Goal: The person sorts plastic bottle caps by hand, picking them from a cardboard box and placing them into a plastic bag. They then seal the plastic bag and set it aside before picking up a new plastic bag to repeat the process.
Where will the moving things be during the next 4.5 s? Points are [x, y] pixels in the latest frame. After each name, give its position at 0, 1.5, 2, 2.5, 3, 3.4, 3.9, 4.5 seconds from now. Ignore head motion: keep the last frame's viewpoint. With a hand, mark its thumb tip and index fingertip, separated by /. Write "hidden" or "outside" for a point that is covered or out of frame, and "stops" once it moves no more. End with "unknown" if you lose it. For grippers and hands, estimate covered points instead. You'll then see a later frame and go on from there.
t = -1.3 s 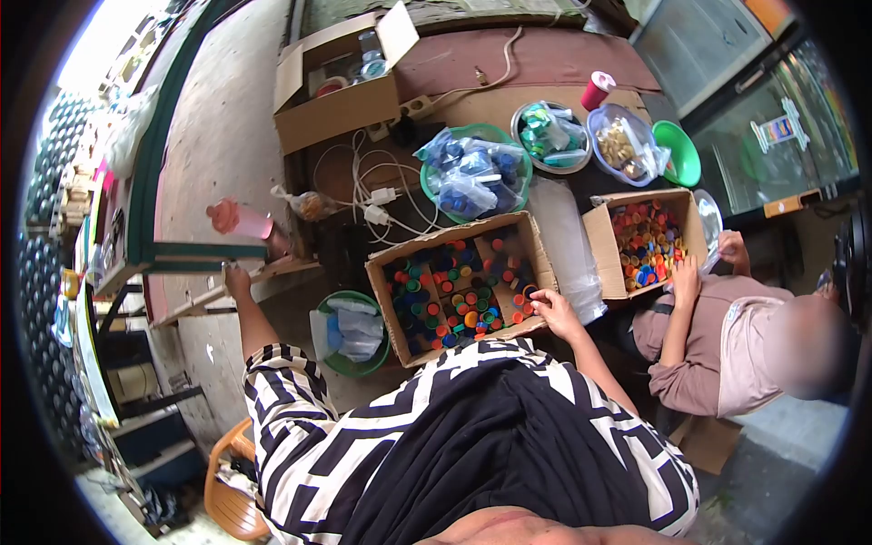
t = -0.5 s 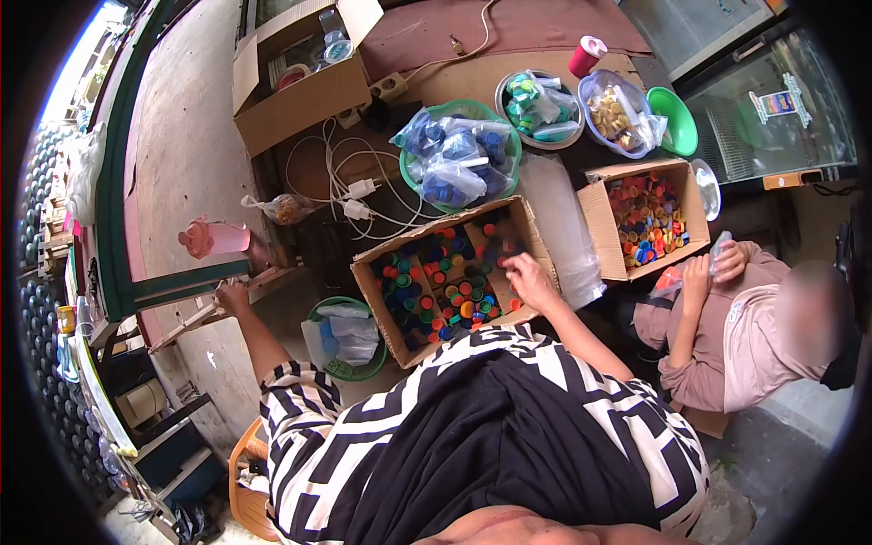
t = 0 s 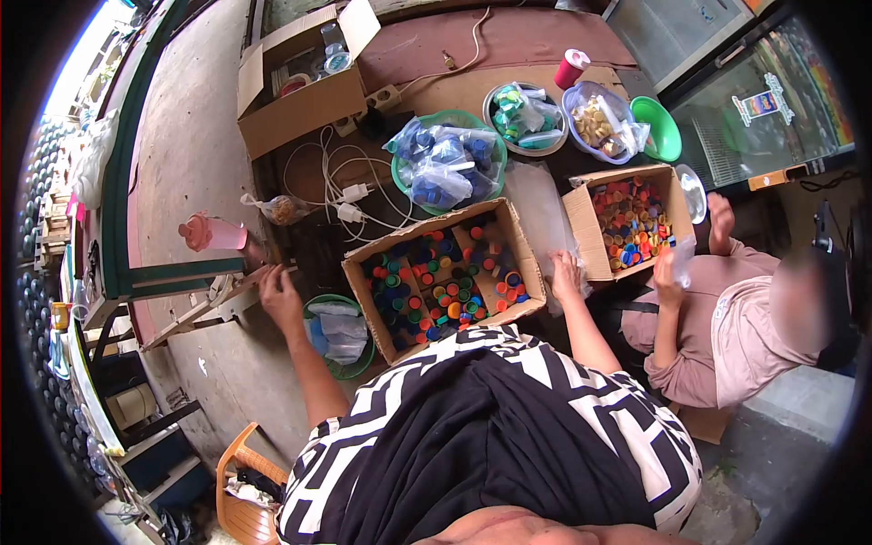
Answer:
clear plastic bag: [542, 225] [496, 256] [476, 264] [464, 326] [474, 317] [456, 301] [469, 311] [451, 324]
left hand: [283, 269]/[280, 262] [469, 283]/[454, 259] [409, 271]/[390, 257] [469, 302]/[457, 296] [465, 300]/[458, 291] [456, 298]/[451, 293] [447, 309]/[445, 304] [430, 321]/[436, 302]
right hand: [556, 264]/[552, 254] [544, 235]/[543, 234] [539, 237]/[550, 236] [462, 311]/[468, 303] [479, 295]/[480, 292] [483, 305]/[482, 295] [484, 302]/[492, 298] [475, 318]/[476, 317]

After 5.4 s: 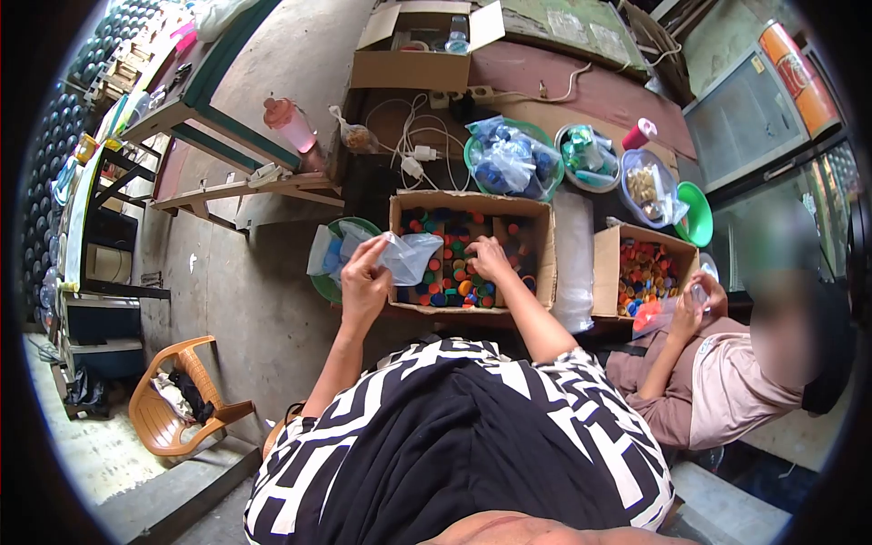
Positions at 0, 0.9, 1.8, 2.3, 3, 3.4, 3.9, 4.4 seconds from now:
clear plastic bag: [409, 255] [428, 237] [459, 245] [494, 250] [465, 218] [477, 202] [485, 197] [423, 199]
dark blue bottle cap: hidden hidden [516, 261] [522, 241] hidden hidden hidden hidden
left hand: [381, 267]/[388, 234] [407, 249]/[420, 215] [435, 253]/[453, 222] [474, 254]/[494, 228] [443, 228]/[461, 193] [453, 208]/[473, 179] [461, 203]/[484, 175] [389, 194]/[389, 173]
right hand: [471, 255]/[468, 244] [503, 243]/[504, 235] [526, 255]/[514, 244] [537, 238]/[526, 220] [492, 246]/[486, 238] [490, 241]/[495, 227] [503, 192]/[506, 174] [483, 254]/[477, 243]

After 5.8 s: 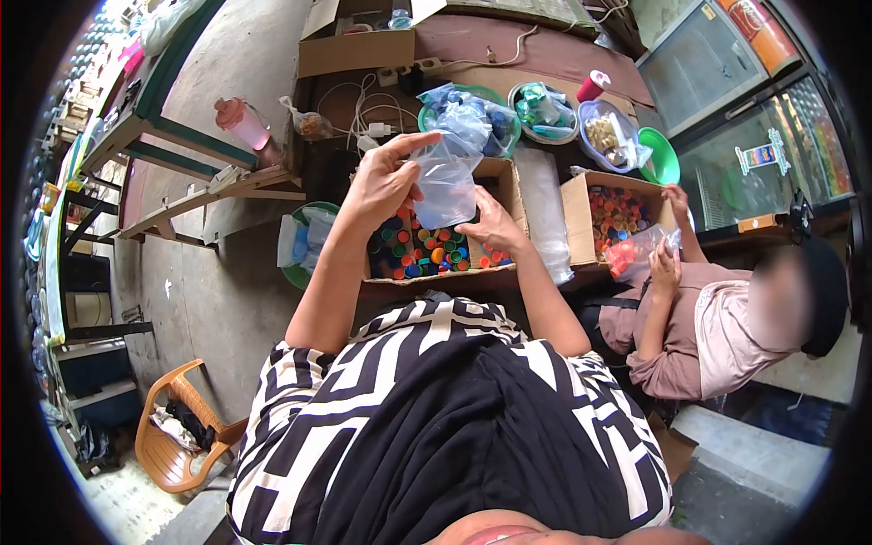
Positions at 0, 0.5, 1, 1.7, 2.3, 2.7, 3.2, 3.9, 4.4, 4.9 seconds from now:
clear plastic bag: [444, 183] [420, 186] [395, 200] [451, 189] [493, 183] [482, 189] [461, 186] [419, 204] [417, 245] [406, 212]
blue bottle cap: hidden [458, 217] [394, 236] [454, 220] hidden hidden hidden hidden hidden hidden
blue bottle cap: hidden hidden hidden [480, 232] [475, 178] hidden hidden hidden hidden hidden
blue bottle cap: hidden hidden hidden hidden hidden hidden hidden hidden [480, 228] [460, 213]
left hand: [412, 167]/[440, 137] [376, 180]/[388, 141] [370, 195]/[370, 160] [424, 184]/[422, 149] [462, 184]/[472, 150] [482, 180]/[490, 145] [445, 175]/[447, 138] [404, 238]/[417, 222] [415, 291]/[420, 283] [397, 237]/[404, 213]
right hand: [460, 217]/[458, 183] [483, 211]/[493, 212] [489, 225]/[489, 218] [479, 222]/[479, 217] [504, 166]/[500, 139] [476, 239]/[471, 188] [484, 209]/[475, 212] [487, 241]/[487, 230] [470, 233]/[478, 217] [453, 217]/[460, 206]

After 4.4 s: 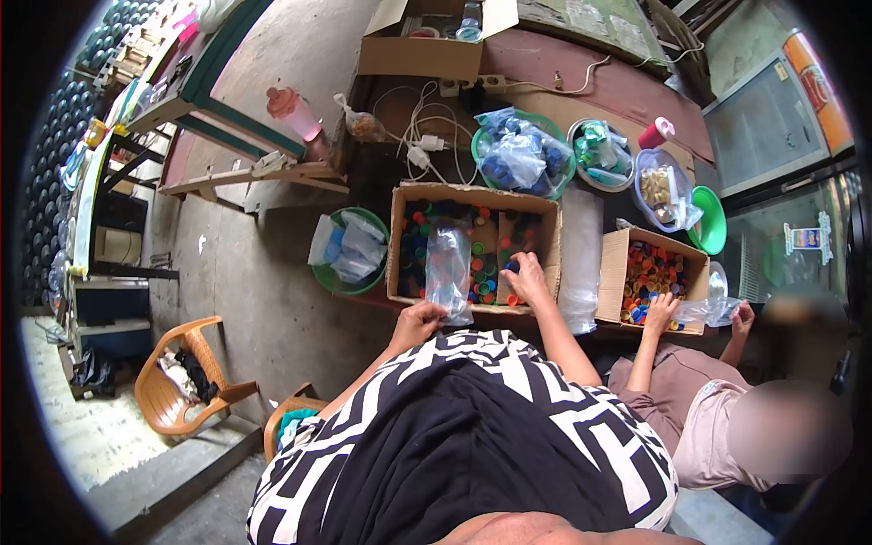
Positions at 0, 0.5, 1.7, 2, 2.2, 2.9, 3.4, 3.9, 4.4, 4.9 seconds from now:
clear plastic bag: [447, 272] [440, 244] [559, 204] [560, 226] [556, 242] [544, 258] [545, 261] [546, 258] [548, 253] [541, 245]
blue bottle cap: [512, 266] [495, 251] hidden hidden hidden hidden hidden hidden hidden hidden
left hand: [435, 317]/[442, 310] [426, 267]/[437, 245] [507, 252]/[519, 214] [499, 253]/[509, 239] [491, 245]/[499, 249] [480, 253]/[490, 250] [481, 267]/[490, 252] [483, 268]/[490, 257] [486, 266]/[492, 253] [484, 268]/[489, 248]
right hand: [502, 269]/[514, 254] [486, 254]/[496, 244] [590, 192]/[581, 183] [605, 211]/[601, 200] [596, 228]/[594, 219] [588, 250]/[584, 242] [587, 257]/[583, 248] [589, 254]/[586, 245] [589, 246]/[585, 237] [584, 233]/[579, 225]

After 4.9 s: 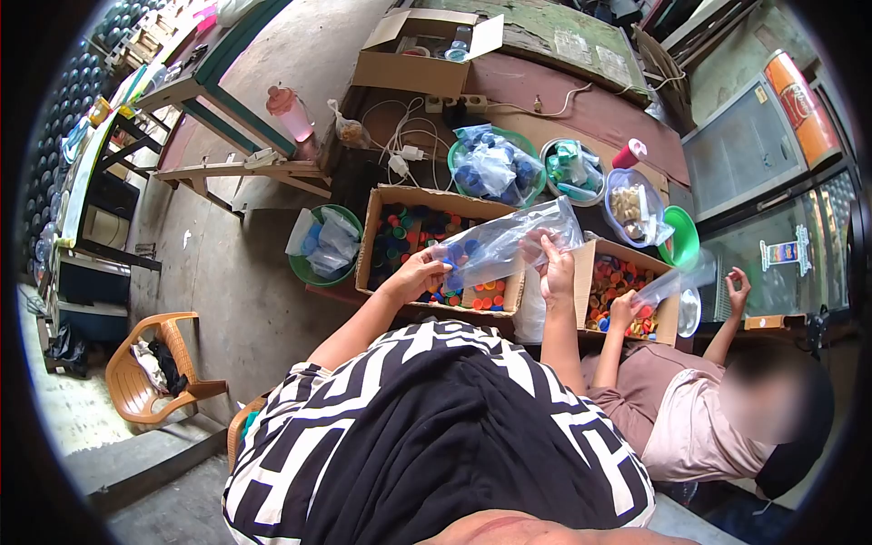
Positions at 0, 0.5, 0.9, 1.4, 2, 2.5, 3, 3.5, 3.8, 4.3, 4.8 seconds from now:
clear plastic bag: [504, 244] [506, 239] [498, 234] [456, 218] [386, 234] [402, 229] [432, 228] [432, 247] [421, 245] [404, 232] [412, 235]
blue bottle cap: hidden hidden hidden hidden hidden [486, 248] [429, 228] hidden hidden hidden hidden
left hand: [448, 262]/[454, 246] [451, 259]/[456, 243] [446, 258]/[450, 245] [415, 241]/[390, 212] [378, 216]/[376, 201] [381, 215]/[402, 206] [417, 235]/[437, 209] [412, 253]/[433, 224] [399, 249]/[419, 218] [383, 237]/[404, 205] [389, 237]/[416, 208]
right hand: [545, 234]/[541, 227] [546, 228]/[542, 222] [534, 219]/[527, 212] [464, 212]/[455, 209] [482, 250]/[488, 248] [486, 247]/[489, 241] [439, 233]/[436, 217] [448, 247]/[444, 234] [461, 263]/[461, 255] [463, 274]/[463, 265] [462, 277]/[468, 262]

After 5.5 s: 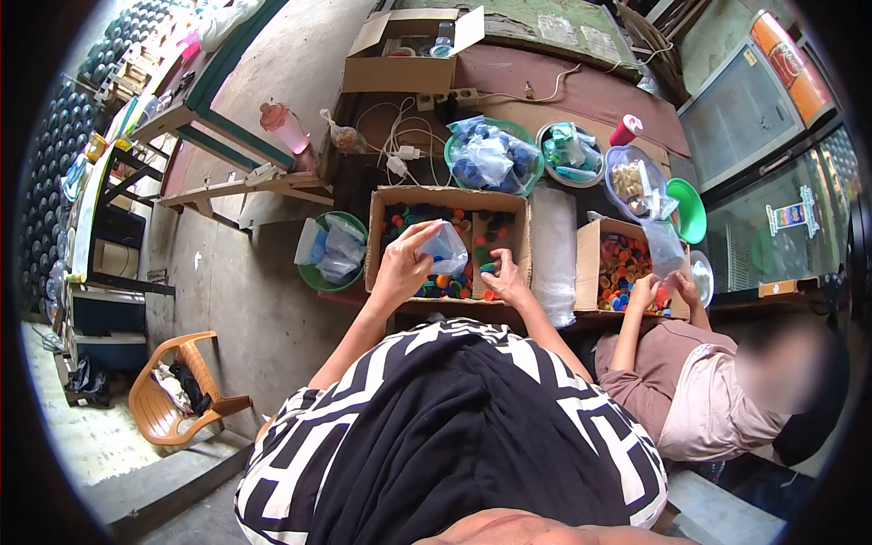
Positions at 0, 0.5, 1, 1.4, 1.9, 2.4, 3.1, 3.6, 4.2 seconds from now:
clear plastic bag: [443, 249] [440, 246] [419, 274] [425, 248] [410, 224] [407, 234] [438, 266] [430, 251] [454, 256]
blue bottle cap: hidden [497, 267] [485, 265] [461, 236] hidden hidden hidden hidden hidden
light blue bottle cap: hidden hidden hidden hidden hidden [465, 258] [478, 251] [462, 258] [474, 239]
left hand: [424, 256]/[441, 222] [421, 255]/[432, 219] [396, 308]/[408, 299] [407, 262]/[419, 229] [388, 234]/[397, 197] [391, 246]/[399, 210] [432, 254]/[436, 248] [462, 263]/[464, 243] [441, 246]/[437, 234]
right hand: [483, 272]/[492, 256] [492, 265]/[491, 254] [481, 267]/[481, 259] [458, 245]/[464, 222] [467, 242]/[466, 238] [468, 257]/[469, 252] [490, 242]/[473, 236] [476, 246]/[459, 243] [477, 242]/[474, 224]

